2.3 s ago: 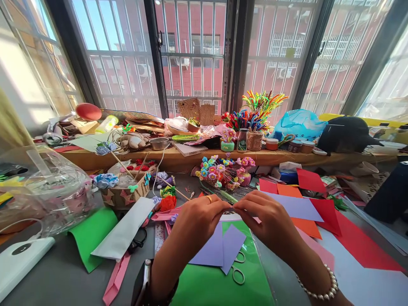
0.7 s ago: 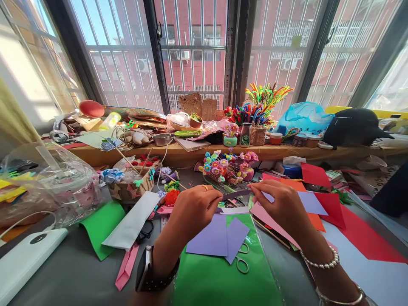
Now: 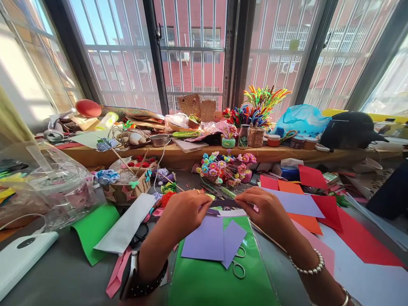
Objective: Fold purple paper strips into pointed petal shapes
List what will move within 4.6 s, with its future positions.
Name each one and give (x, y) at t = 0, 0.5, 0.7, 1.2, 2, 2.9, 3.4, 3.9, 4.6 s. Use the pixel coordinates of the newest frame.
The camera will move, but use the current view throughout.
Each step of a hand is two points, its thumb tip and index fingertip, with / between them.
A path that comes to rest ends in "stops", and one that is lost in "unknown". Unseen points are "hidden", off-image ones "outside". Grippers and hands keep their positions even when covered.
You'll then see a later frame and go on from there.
purple paper strip: (223, 203) (229, 202) (230, 201) (228, 199) (229, 204) (232, 200) (230, 203) (230, 203) (235, 193)
left hand: (207, 203)/(210, 206) (222, 204)/(223, 210) (216, 202)/(217, 206) (212, 200)/(215, 202) (223, 201)/(223, 204) (216, 200)/(217, 204) (222, 202)/(223, 204) (224, 200)/(223, 198) (218, 196)/(219, 198)
right hand: (238, 201)/(233, 205) (235, 204)/(230, 206) (249, 191)/(244, 194) (244, 197)/(239, 199) (237, 202)/(232, 205) (248, 194)/(243, 197) (237, 202)/(233, 205) (239, 201)/(233, 204) (254, 192)/(247, 193)

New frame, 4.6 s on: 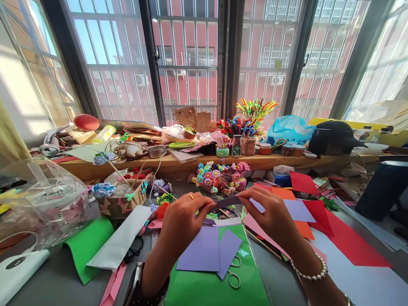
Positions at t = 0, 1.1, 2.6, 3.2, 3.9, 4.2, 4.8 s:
purple paper strip: (227, 201) (228, 217) (230, 233) (227, 236) (221, 236) stops
left hand: (211, 205)/(212, 207) (228, 209)/(229, 196) (219, 198)/(224, 208) (220, 200)/(223, 202) (224, 204)/(226, 206) (226, 204)/(224, 211) (228, 209)/(230, 212)
right hand: (244, 200)/(237, 201) (224, 217)/(222, 213) (237, 209)/(227, 203) (235, 213)/(221, 206) (229, 208)/(230, 213) (228, 209)/(231, 215) (230, 209)/(237, 217)

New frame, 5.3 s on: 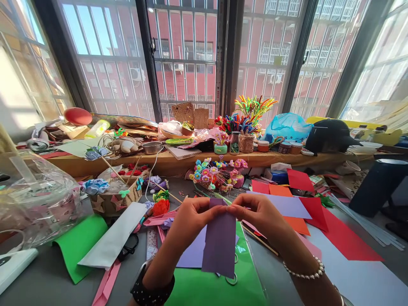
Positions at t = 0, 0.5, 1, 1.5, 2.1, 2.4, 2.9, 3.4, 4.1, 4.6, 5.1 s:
purple paper strip: (221, 238) (222, 233) (224, 242) (222, 250) (215, 250) (217, 196) (212, 180) (219, 187) (228, 182) (225, 183) (222, 182)
left hand: (227, 208)/(226, 214) (229, 211)/(227, 213) (232, 217)/(229, 225) (232, 225)/(229, 230) (227, 227)/(221, 239) (216, 203)/(201, 179) (221, 195)/(222, 195) (220, 197)/(208, 183) (226, 200)/(207, 177) (230, 209)/(213, 182) (231, 209)/(212, 181)
right hand: (227, 208)/(233, 215) (227, 204)/(232, 213) (225, 205)/(229, 212) (230, 198)/(235, 215) (220, 218)/(225, 222) (235, 192)/(237, 197) (223, 199)/(224, 205) (236, 207)/(225, 190) (231, 201)/(231, 205) (229, 203)/(229, 198) (229, 199)/(237, 177)

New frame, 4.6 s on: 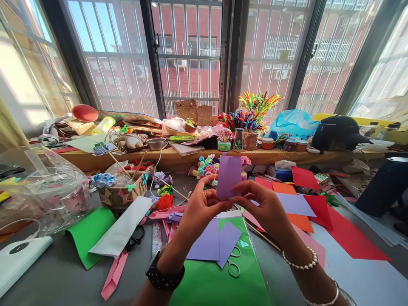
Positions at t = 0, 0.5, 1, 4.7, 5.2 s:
right hand: (233, 198)/(232, 193) (233, 194)/(241, 173) (234, 193)/(243, 174) (228, 287)/(224, 272) (281, 204)/(286, 270)

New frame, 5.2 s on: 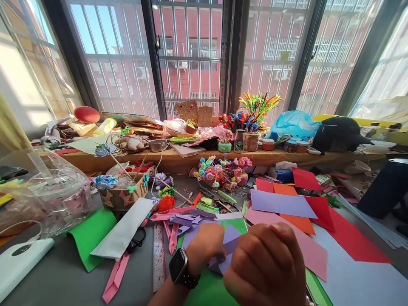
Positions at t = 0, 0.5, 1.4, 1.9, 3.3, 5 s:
purple paper strip: hidden (229, 243) (229, 179) (227, 178) (232, 197) (261, 183)
right hand: (284, 207)/(290, 274) (288, 216)/(291, 270) (234, 197)/(237, 209) (236, 197)/(237, 209) (221, 214)/(223, 217) (242, 191)/(248, 209)

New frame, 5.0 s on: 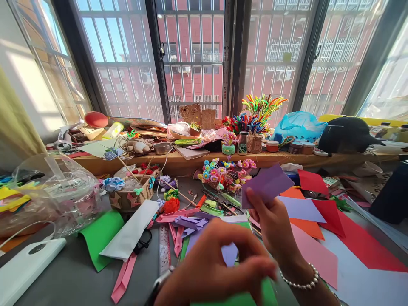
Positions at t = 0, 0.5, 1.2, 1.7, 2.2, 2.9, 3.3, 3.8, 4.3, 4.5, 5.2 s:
purple paper strip: (266, 185) (260, 187) (238, 209) (236, 219) (236, 228) (230, 228) (231, 235) (232, 236) (234, 266) (231, 266) (232, 236)
right hand: (247, 193)/(253, 212) (243, 195)/(250, 212) (226, 228)/(229, 233) (249, 203)/(247, 194) (251, 217)/(240, 206) (245, 214)/(240, 208) (241, 216)/(248, 228) (245, 213)/(247, 230) (241, 221)/(251, 239) (239, 216)/(257, 243) (242, 218)/(237, 223)

